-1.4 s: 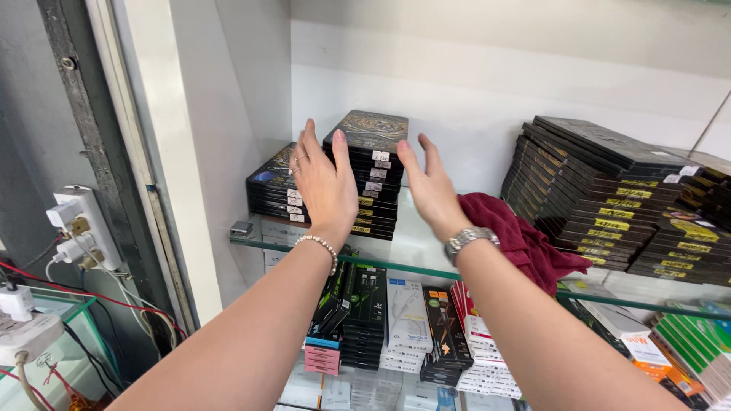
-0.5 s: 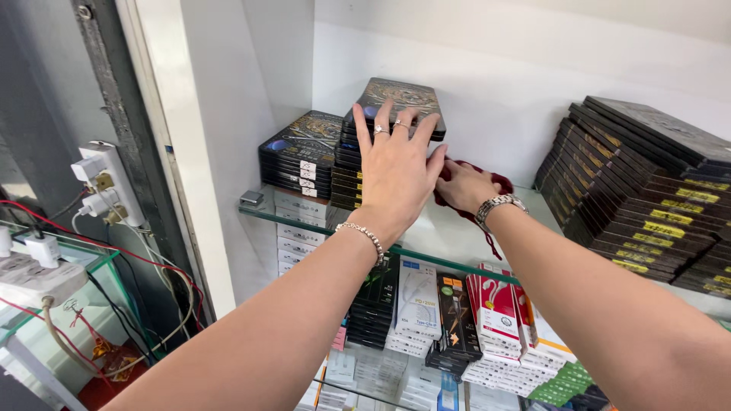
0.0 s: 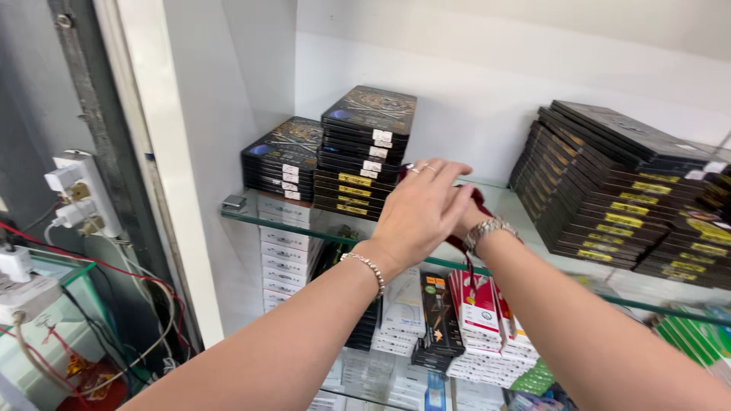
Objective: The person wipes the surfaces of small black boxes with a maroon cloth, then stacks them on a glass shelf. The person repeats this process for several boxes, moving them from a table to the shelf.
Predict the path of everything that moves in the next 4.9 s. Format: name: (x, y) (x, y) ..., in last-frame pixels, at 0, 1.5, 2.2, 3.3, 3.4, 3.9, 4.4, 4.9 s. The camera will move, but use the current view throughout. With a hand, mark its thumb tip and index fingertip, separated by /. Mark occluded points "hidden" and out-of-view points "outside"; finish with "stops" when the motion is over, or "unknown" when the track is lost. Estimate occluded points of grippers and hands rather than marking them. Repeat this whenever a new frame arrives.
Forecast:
maroon cloth: (466, 211) (534, 281) (702, 303) (485, 187) (485, 207) (484, 232) (553, 285) (520, 257)
left hand: (469, 189)/(465, 171) (509, 187)/(487, 192) (585, 208)/(570, 233) (483, 175)/(455, 172) (475, 171)/(443, 166) (443, 164)/(445, 169) (439, 167)/(448, 182) (447, 169)/(452, 189)
right hand: (400, 205)/(397, 178) (465, 262)/(484, 244) (667, 277)/(682, 269) (457, 182)/(466, 182) (459, 190)/(474, 178) (448, 218)/(445, 195) (537, 279)/(544, 252) (520, 227)/(520, 218)

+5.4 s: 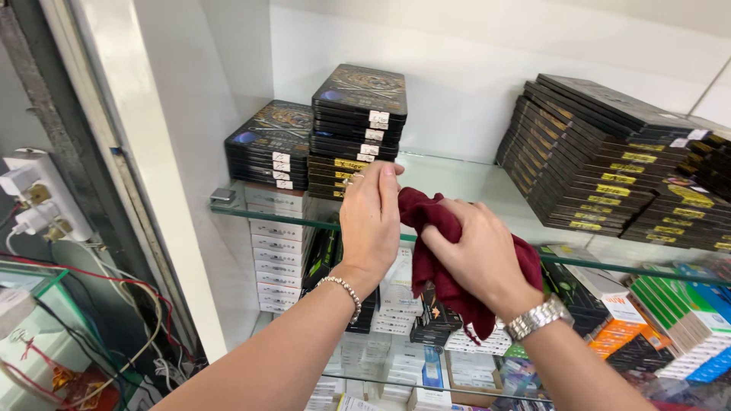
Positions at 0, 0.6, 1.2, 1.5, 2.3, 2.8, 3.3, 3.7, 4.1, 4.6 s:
maroon cloth: (457, 257) (490, 250) (532, 278) (543, 307) outside outside outside outside outside outside
left hand: (386, 166)/(399, 172) (411, 160)/(417, 183) (508, 211)/(507, 218) (522, 274)/(521, 276) (482, 378)/(477, 385) outside outside outside outside outside
right hand: (426, 235)/(430, 215) (475, 223)/(473, 208) (521, 256)/(521, 229) (531, 304)/(546, 278) (502, 394)/(504, 381) outside outside outside outside outside

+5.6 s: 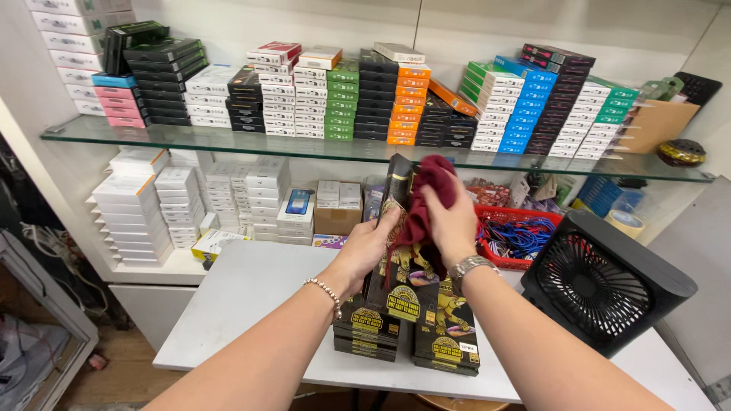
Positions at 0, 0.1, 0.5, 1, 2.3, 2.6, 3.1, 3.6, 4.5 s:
maroon cloth: (428, 205) (440, 214) (424, 206) (433, 225) (423, 224) (391, 229) (367, 268) (334, 204) (350, 219)
black box with gold elephant: (402, 245) (403, 246) (392, 237) (385, 254) (342, 216) (336, 230) (336, 241) (254, 239) (276, 277)
left hand: (395, 209)/(408, 227) (406, 222)/(412, 232) (400, 231)/(396, 219) (396, 238)/(397, 235) (305, 231)/(326, 221) (304, 235)/(327, 225) (309, 220)/(319, 223) (250, 231)/(248, 224) (292, 263)/(281, 263)
right hand: (423, 190)/(440, 175) (442, 188)/(447, 180) (436, 160)/(428, 155) (448, 181)/(436, 183) (432, 182)/(429, 174) (392, 188)/(393, 173) (352, 212)/(351, 215) (335, 170)/(346, 169) (365, 182)/(356, 186)

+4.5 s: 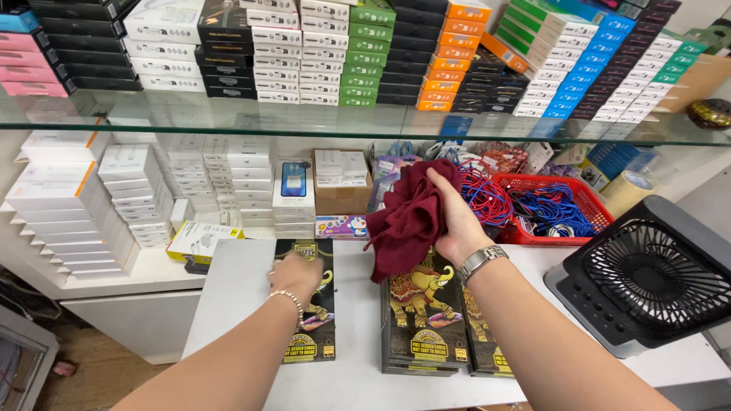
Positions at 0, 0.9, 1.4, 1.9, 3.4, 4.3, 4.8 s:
maroon cloth: (409, 219) (508, 301) (526, 225) (560, 256) (527, 280) (479, 294) (354, 321)
black box with gold elephant: (424, 303) (456, 260) (508, 260) (512, 314) (490, 257) (372, 236) (300, 270)
left hand: (316, 264)/(299, 262) (446, 234)/(448, 234) (476, 199)/(494, 222) (513, 281)/(498, 267) (473, 224)/(470, 222) (332, 214)/(348, 216) (287, 255)/(276, 245)
right hand: (431, 171)/(412, 174) (500, 255)/(482, 258) (510, 237)/(509, 203) (574, 198)/(564, 186) (542, 223)/(520, 215) (485, 227)/(455, 243) (342, 263)/(337, 282)

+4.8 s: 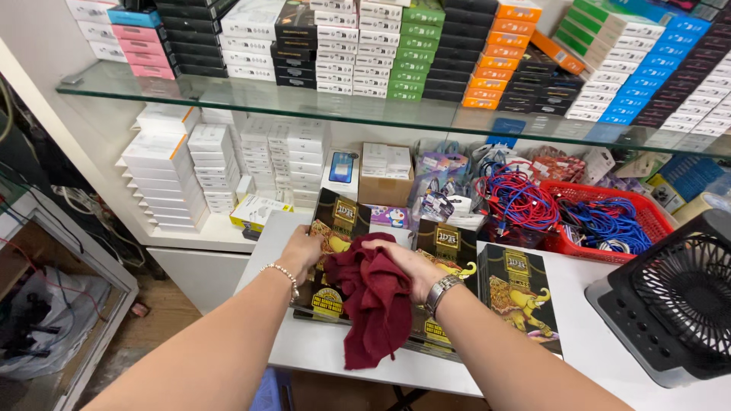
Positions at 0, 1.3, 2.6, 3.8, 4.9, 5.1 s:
maroon cloth: (371, 297) (498, 271) (526, 249) (607, 251) (585, 278) (554, 325)
black box with gold elephant: (331, 251) (349, 270) stops
black box with gold elephant: (445, 268) (453, 285) (517, 294) (603, 298) (499, 234) (508, 272)
left hand: (321, 236)/(313, 227) (446, 275)/(424, 267) (515, 226)/(485, 233) (558, 257)/(551, 234) (432, 218)/(438, 224) (445, 214)/(455, 222)
right hand: (365, 243)/(361, 260) (485, 278)/(489, 245) (518, 239)/(535, 200) (634, 195)/(611, 193) (624, 218)/(572, 222) (550, 239)/(509, 256)

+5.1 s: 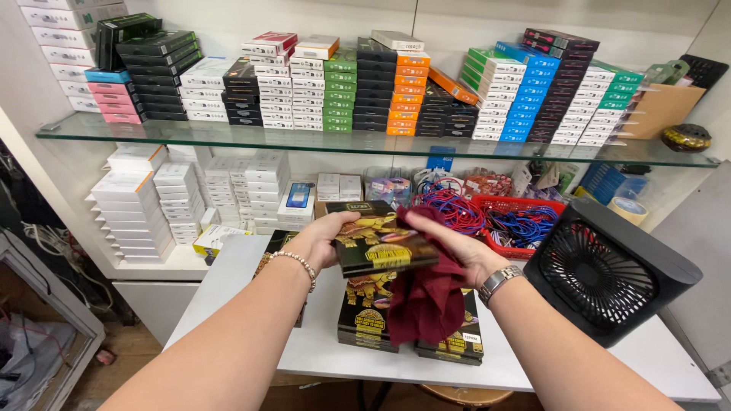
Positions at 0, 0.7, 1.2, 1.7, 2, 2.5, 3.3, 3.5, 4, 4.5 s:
maroon cloth: (428, 285) (299, 278) (291, 272) (404, 294) (407, 302) (425, 254) (452, 216) (466, 227) (448, 199) (429, 211)
black box with gold elephant: (375, 237) (260, 257) (264, 257) (275, 253) stops
black box with gold elephant: (369, 303) (369, 303) (369, 303) (369, 303) (355, 250) (381, 226) (367, 187) (354, 189) (354, 185) (378, 205)
left hand: (358, 212)/(369, 219) (261, 254)/(263, 242) (270, 264)/(263, 251) (362, 264)/(366, 274) (375, 261)/(368, 268) (398, 194)/(428, 215) (415, 221)/(422, 207) (400, 200)/(407, 195) (333, 189)/(346, 186) (346, 215)/(355, 215)
right hand: (416, 216)/(395, 235) (289, 241)/(287, 258) (279, 241)/(280, 253) (398, 252)/(403, 256) (400, 263)/(400, 275) (403, 224)/(425, 202) (462, 179)/(460, 178) (476, 185)/(471, 189) (467, 169)/(453, 173) (430, 181)/(439, 171)

